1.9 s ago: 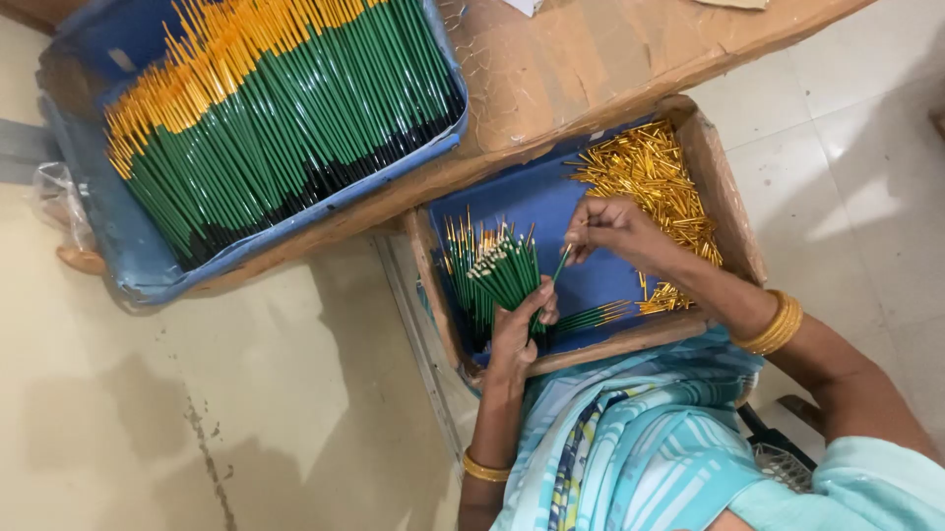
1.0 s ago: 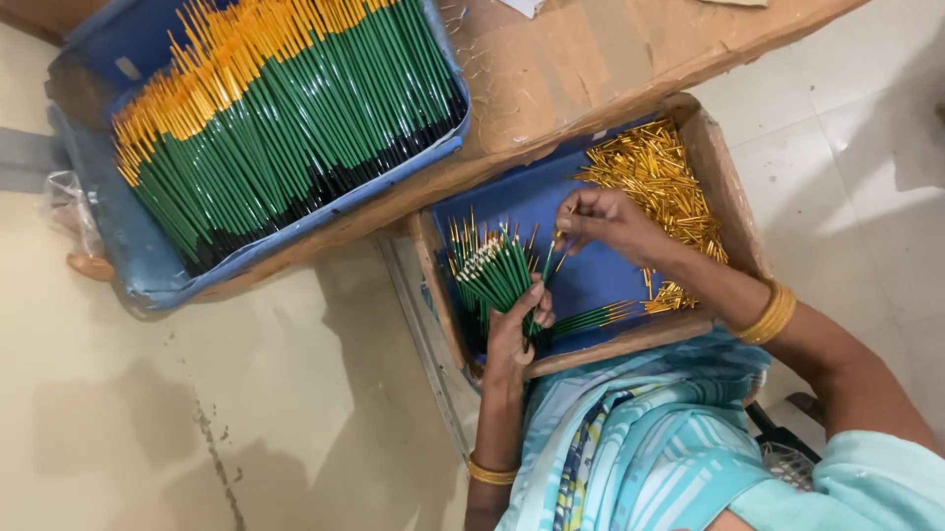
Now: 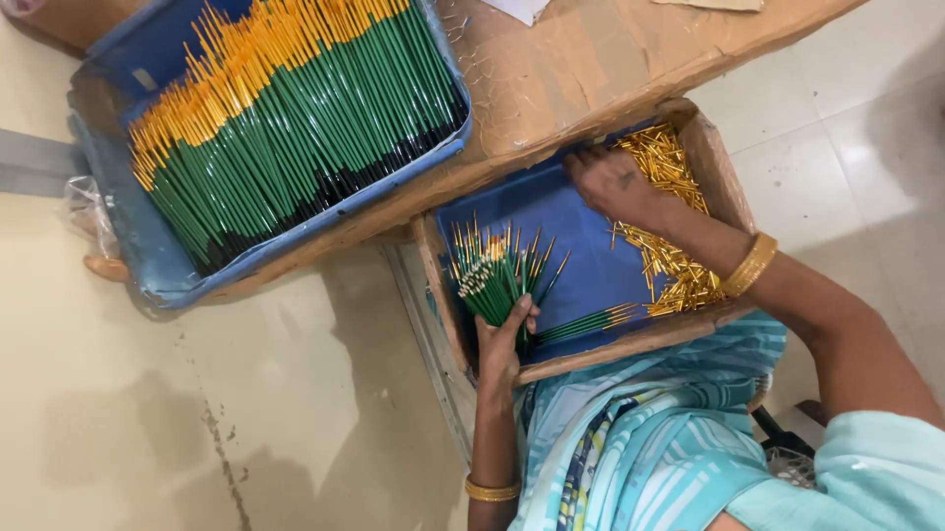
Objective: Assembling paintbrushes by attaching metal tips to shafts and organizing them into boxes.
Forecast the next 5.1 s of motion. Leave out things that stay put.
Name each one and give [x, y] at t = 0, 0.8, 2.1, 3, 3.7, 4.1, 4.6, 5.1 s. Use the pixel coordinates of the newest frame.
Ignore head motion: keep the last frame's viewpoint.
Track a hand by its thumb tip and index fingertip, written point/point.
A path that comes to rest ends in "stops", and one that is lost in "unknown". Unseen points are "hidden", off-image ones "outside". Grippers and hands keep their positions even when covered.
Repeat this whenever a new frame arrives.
bundle of green brush handles: [493, 295] [516, 276] [501, 287] [548, 287] [506, 267] [521, 275] [501, 288] [494, 287]
single green paintbrush: hidden hidden hidden hidden [555, 249] [568, 260] [575, 287] [575, 287]
left hand: [526, 297]/[526, 294] [551, 282]/[552, 273] [537, 292]/[530, 286] [565, 287]/[563, 286] [547, 276]/[544, 263] [559, 281]/[556, 272] [528, 296]/[527, 299] [525, 294]/[522, 281]
right hand: [586, 177]/[581, 166] [591, 209]/[588, 209] [566, 226]/[563, 225] [589, 222]/[589, 227] [580, 207]/[576, 205] [578, 230]/[583, 233] [570, 185]/[580, 181] [587, 170]/[582, 162]

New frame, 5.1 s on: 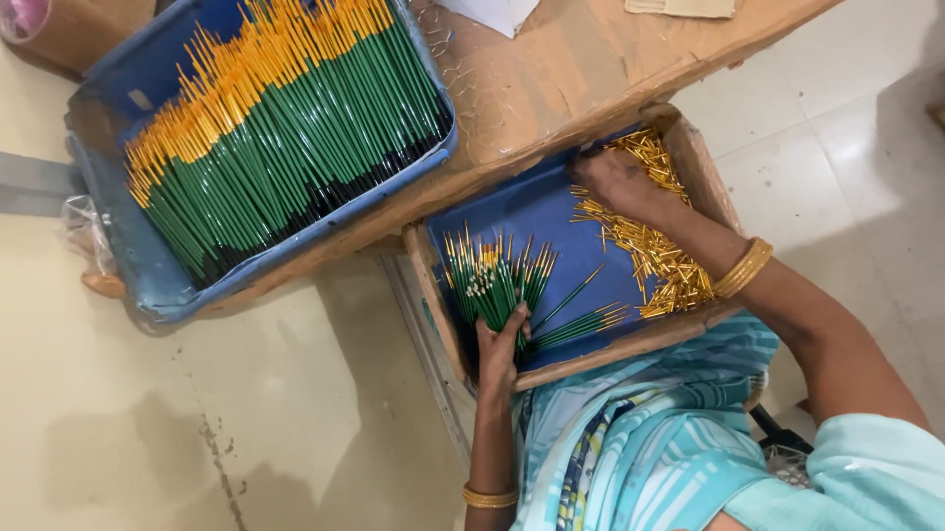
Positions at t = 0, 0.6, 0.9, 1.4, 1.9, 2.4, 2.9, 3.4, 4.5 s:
bundle of green brush handles: [493, 299] [489, 300] [500, 288] [505, 287] [503, 288] [503, 290] [492, 289] [499, 298] [539, 267]
left hand: [524, 306]/[521, 293] [521, 306]/[517, 294] [533, 296]/[532, 281] [540, 297]/[536, 281] [539, 296]/[533, 279] [542, 296]/[537, 280] [534, 298]/[527, 285] [534, 309]/[532, 301] [574, 281]/[576, 270]
right hand: [584, 182]/[578, 175] [577, 190]/[573, 170] [580, 198]/[578, 199] [598, 216]/[586, 202] outside/[815, 522] outside outside [633, 275]/[630, 264] [623, 207]/[618, 212]

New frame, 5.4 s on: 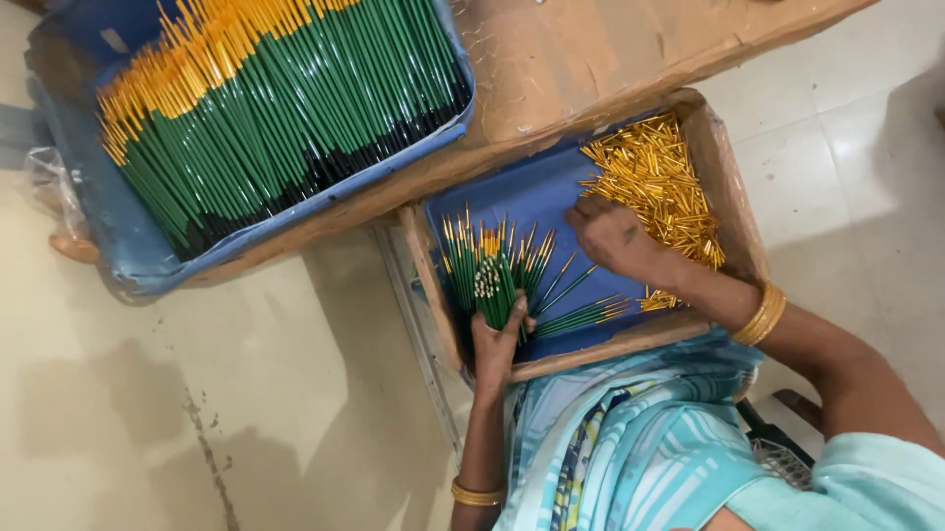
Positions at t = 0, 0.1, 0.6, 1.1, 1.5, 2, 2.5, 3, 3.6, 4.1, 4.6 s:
bundle of green brush handles: [495, 295] [497, 290] [508, 276] [538, 297] [488, 294] [504, 273] [510, 274] [504, 295] [496, 277] [524, 299] [495, 288]
left hand: [523, 301]/[524, 296] [525, 298]/[525, 293] [543, 292]/[544, 280] [549, 302]/[543, 296] [518, 299]/[519, 295] [537, 283]/[539, 274] [544, 285]/[550, 280] [523, 298]/[516, 299] [531, 284]/[531, 276] [531, 298]/[522, 289] [523, 294]/[523, 283]
right hand: [585, 234]/[578, 224] [566, 233]/[567, 223] [578, 228]/[580, 227] [572, 254]/[576, 259] [591, 193]/[586, 180] [576, 206]/[573, 210] [582, 223]/[582, 229] [588, 201]/[588, 187] [573, 210]/[571, 214] [573, 211]/[573, 210] [594, 158]/[601, 155]

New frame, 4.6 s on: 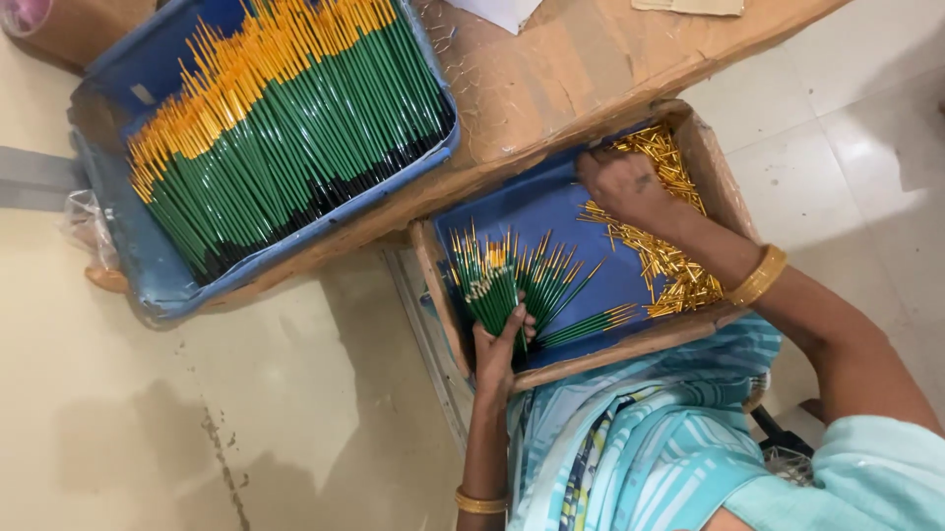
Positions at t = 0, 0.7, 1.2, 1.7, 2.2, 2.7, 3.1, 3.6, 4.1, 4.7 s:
bundle of green brush handles: [495, 302] [516, 298] [493, 304] [505, 290] [500, 307] [507, 287] [514, 285] [493, 309] [561, 299] [498, 289]
left hand: [522, 307]/[522, 296] [550, 299]/[549, 293] [526, 309]/[517, 298] [544, 297]/[542, 287] [527, 317]/[525, 311] [540, 297]/[540, 285] [552, 294]/[552, 284] [520, 314]/[519, 313] [570, 312]/[567, 296] [526, 296]/[527, 293]
right hand: [584, 175]/[591, 172] [563, 250]/[568, 255] [573, 205]/[571, 183] [567, 239]/[569, 243] [607, 208]/[612, 209] [582, 212]/[582, 206] [577, 235]/[579, 239] [586, 188]/[587, 185] [584, 179]/[583, 178] [575, 182]/[577, 177]

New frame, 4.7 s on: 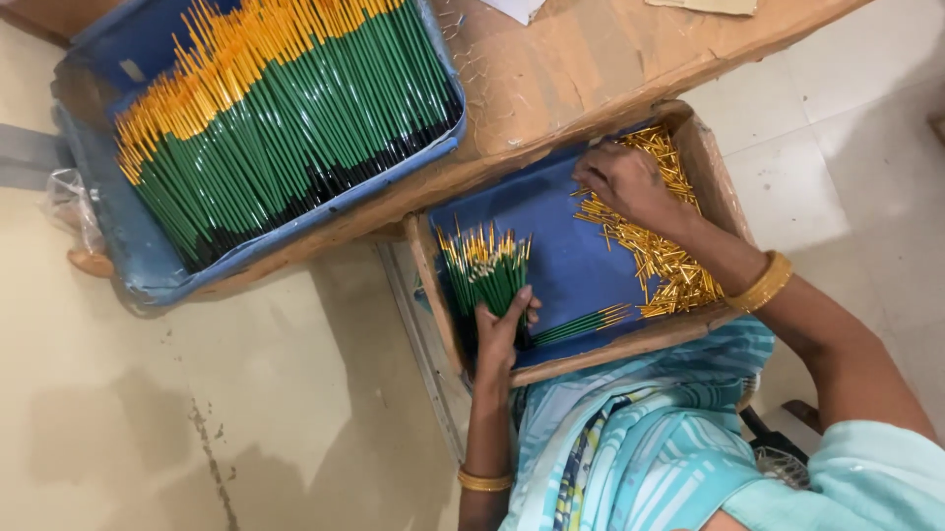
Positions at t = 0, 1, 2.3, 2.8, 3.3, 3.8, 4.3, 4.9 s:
bundle of green brush handles: [499, 285] [553, 306] [526, 297] [500, 303] [503, 290] [532, 311] [497, 296] [509, 288]
left hand: [527, 292]/[528, 289] [548, 315]/[545, 296] [550, 294]/[546, 284] [525, 306]/[526, 298] [539, 298]/[543, 287] [545, 307]/[536, 307] [522, 296]/[517, 293] [547, 294]/[549, 283]
right hand: [580, 178]/[582, 173] [571, 248]/[577, 259] [568, 241]/[576, 241] [579, 199]/[575, 189] [568, 239]/[564, 247] [565, 257]/[570, 268] [580, 184]/[585, 175] [572, 240]/[576, 244]

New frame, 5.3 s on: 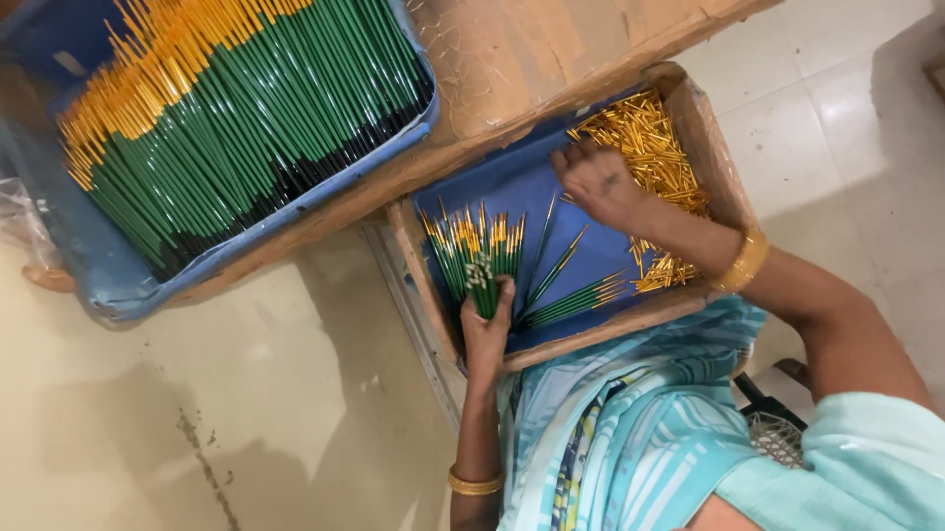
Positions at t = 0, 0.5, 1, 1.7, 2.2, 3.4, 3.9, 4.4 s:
bundle of green brush handles: [481, 288] [493, 273] [511, 280] [479, 290] [496, 272] [472, 263] [489, 272] [527, 294]
left hand: [511, 283]/[509, 280] [528, 279]/[530, 262] [542, 277]/[541, 267] [503, 295]/[506, 282] [531, 281]/[535, 269] [498, 268]/[493, 263] [530, 280]/[534, 265] [526, 299]/[520, 278]
right hand: [567, 180]/[566, 170] [556, 206]/[556, 206] [552, 228]/[556, 230] [561, 169]/[567, 158] [563, 214]/[560, 219] [566, 172]/[557, 159] [566, 206]/[563, 210] [554, 225]/[564, 229]

